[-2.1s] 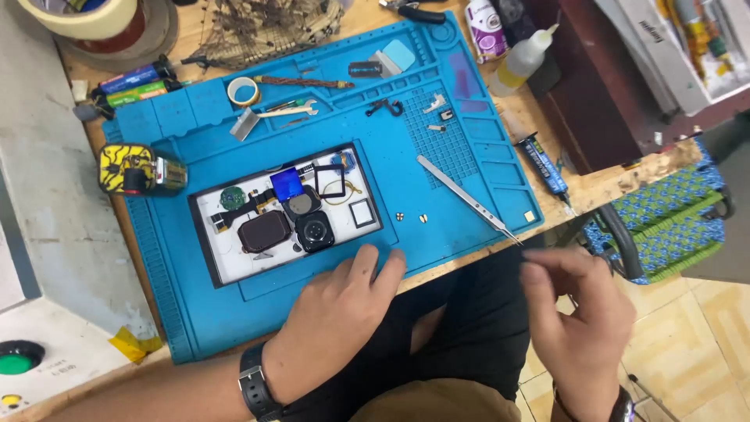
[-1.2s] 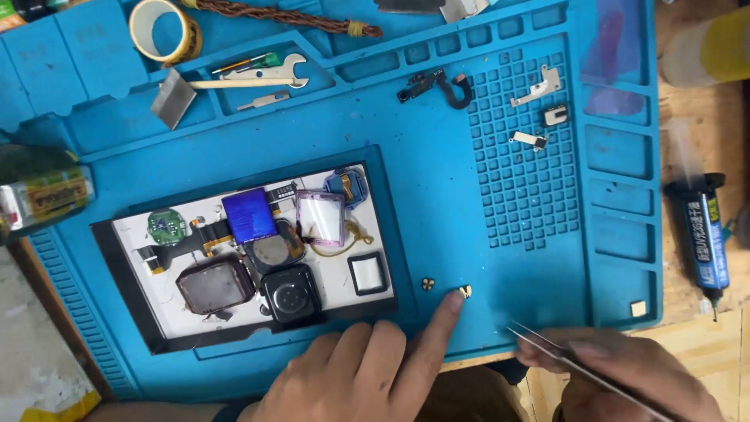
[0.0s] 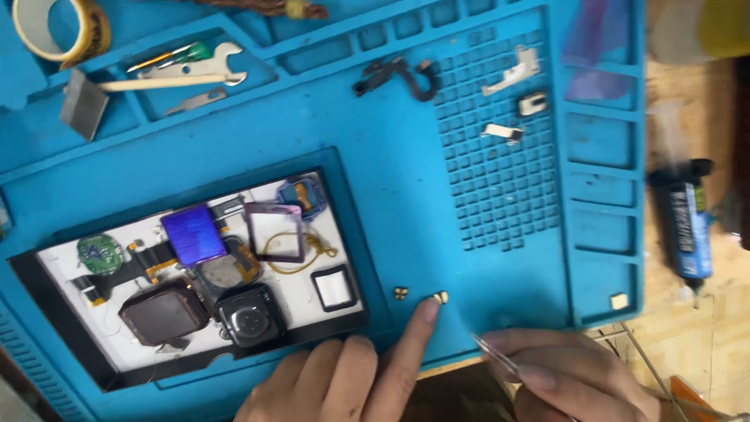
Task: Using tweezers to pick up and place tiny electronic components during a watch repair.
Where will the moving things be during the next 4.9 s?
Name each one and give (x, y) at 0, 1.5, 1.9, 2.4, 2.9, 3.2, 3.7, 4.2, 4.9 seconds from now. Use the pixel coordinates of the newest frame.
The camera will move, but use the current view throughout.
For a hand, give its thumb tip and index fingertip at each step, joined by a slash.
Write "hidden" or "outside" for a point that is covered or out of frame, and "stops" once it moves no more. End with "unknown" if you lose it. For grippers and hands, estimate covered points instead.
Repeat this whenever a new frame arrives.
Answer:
silver metal tweezers: (533, 387) hidden (510, 246) stops
blue and black UV glue syringe: (684, 213) (684, 213) (684, 213) (684, 213) (688, 218) outside outside (556, 411) outside
tiny component with two gold pads: (441, 298) (462, 313) (456, 338) (450, 323) (440, 308) stops
left hand: (392, 342)/(433, 297) (428, 384)/(454, 341) (426, 408)/(462, 379) outside/(468, 397) outside/(442, 407) (338, 413)/(423, 395) (357, 395)/(410, 353) (366, 382)/(407, 334) (359, 377)/(419, 331)
right hand: (524, 392)/(529, 358) outside (497, 313)/(584, 364) outside (694, 326)/outside outside outside (487, 377)/(551, 391) (516, 421)/(577, 405)

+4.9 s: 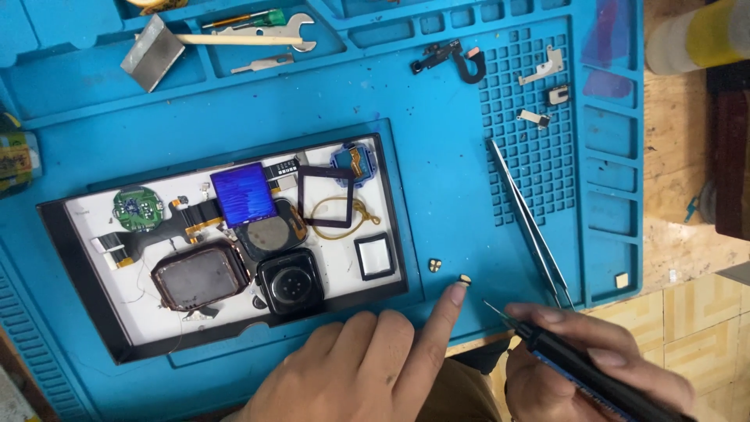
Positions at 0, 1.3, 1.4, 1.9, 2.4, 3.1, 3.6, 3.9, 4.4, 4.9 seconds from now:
silver metal tweezers: (530, 223) (530, 223) (530, 223) (530, 223) (530, 223) (684, 344) (667, 329) (665, 324) (665, 324) (658, 319)
blue and black UV glue syringe: (592, 380) (517, 243) (519, 243) (521, 237) stops
left hand: (405, 328)/(461, 283) (403, 358)/(457, 319) (406, 357)/(457, 320) (395, 350)/(460, 311) (394, 352)/(462, 315) (446, 358)/(461, 304) (447, 347)/(465, 296) stops
right hand: (549, 370)/(604, 351) (533, 326)/(556, 233) (532, 326)/(552, 232) (604, 294)/(601, 243) (590, 287)/(587, 231) (697, 356)/(673, 339) (676, 336)/(650, 326) (679, 333)/(650, 323) (678, 337)/(649, 322) (673, 334)/(642, 322)

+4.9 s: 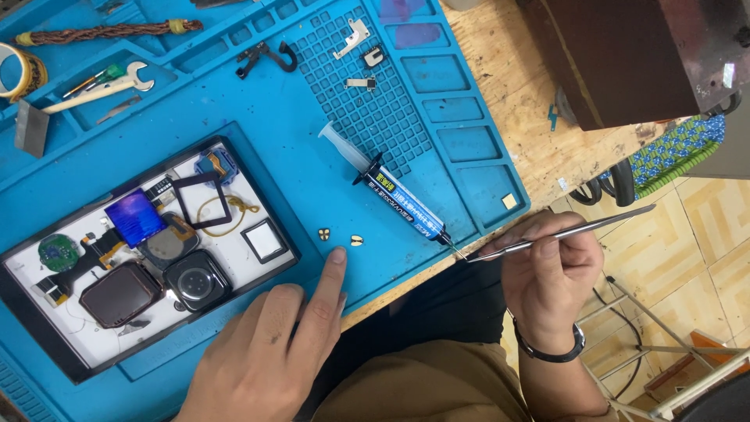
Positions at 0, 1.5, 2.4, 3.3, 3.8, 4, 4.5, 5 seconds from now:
silver metal tweezers: (560, 234) (518, 357) (401, 306) (388, 297) stops
tiny component with two gold pads: (356, 240) (356, 240) (356, 240) (336, 266) stops
left hand: (348, 311)/(341, 258) (295, 259)/(328, 237) (292, 309)/(307, 276) (330, 276)/(286, 297) (325, 271)/(285, 293) stops
right hand: (543, 240)/(526, 239) (537, 380)/(514, 336) (386, 285)/(380, 277) (379, 273)/(373, 271) (378, 271)/(378, 268) stops

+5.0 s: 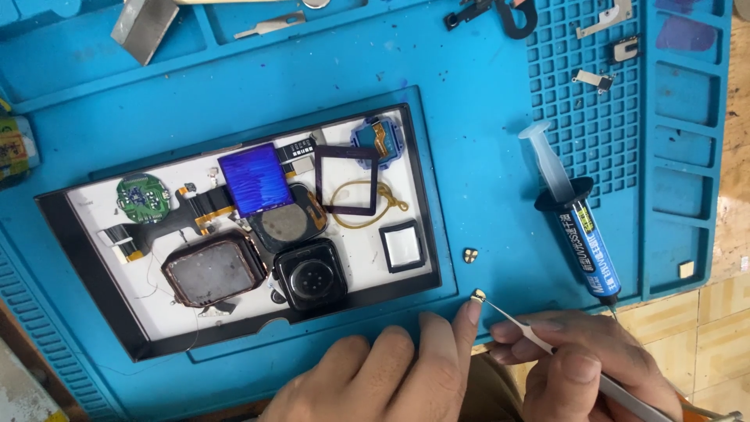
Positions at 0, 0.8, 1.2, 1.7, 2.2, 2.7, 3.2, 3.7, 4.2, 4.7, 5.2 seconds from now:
silver metal tweezers: (582, 372) (581, 373) (582, 373) (582, 371) (580, 369) (581, 369) (583, 368) (582, 368) (582, 369) (585, 368) outside
left hand: (481, 307)/(438, 333) (480, 305)/(436, 331) (481, 313)/(435, 340) (482, 311)/(433, 336) (482, 316)/(434, 337) (480, 301)/(432, 331) (482, 316)/(433, 334) (480, 312)/(431, 336) (480, 310)/(432, 337) (479, 309)/(431, 333) (477, 344)/(435, 349)
right hand: (580, 336)/(540, 315) (580, 339)/(536, 320) (579, 334)/(533, 319) (578, 336)/(535, 318) (580, 333)/(539, 318) (579, 333)/(539, 318) (575, 330)/(539, 314) (582, 335)/(544, 317) (577, 335)/(541, 317) (577, 328)/(539, 310) outside

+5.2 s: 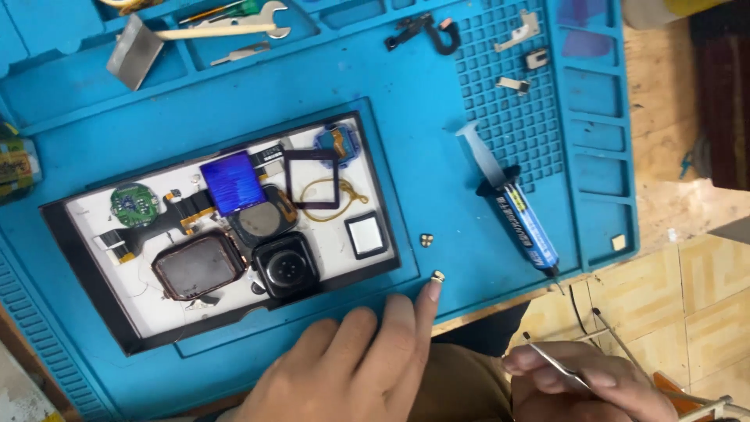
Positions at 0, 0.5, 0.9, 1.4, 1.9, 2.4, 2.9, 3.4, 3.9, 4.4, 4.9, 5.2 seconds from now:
silver metal tweezers: (592, 389) (702, 375) (698, 370) (695, 360) (692, 348) (610, 393) (532, 324) stops
tiny component with two gold pads: (437, 277) (464, 280) (470, 282) (466, 280) (461, 275) (452, 276) (441, 267) stops
left hand: (443, 316)/(404, 319) (425, 340)/(464, 299) (432, 337)/(466, 298) (428, 335)/(464, 293) (420, 336)/(459, 287) (428, 343)/(453, 293) (449, 282)/(403, 305) (446, 275)/(404, 299) (449, 281)/(406, 303) stops
right hand: outside/(598, 373) (683, 346)/(643, 329) (670, 331)/(636, 322) (673, 336)/(632, 317) (683, 336)/(636, 314) (615, 353)/(564, 343) (523, 288)/(492, 292) (519, 287)/(489, 286) (518, 298)/(487, 288) stops

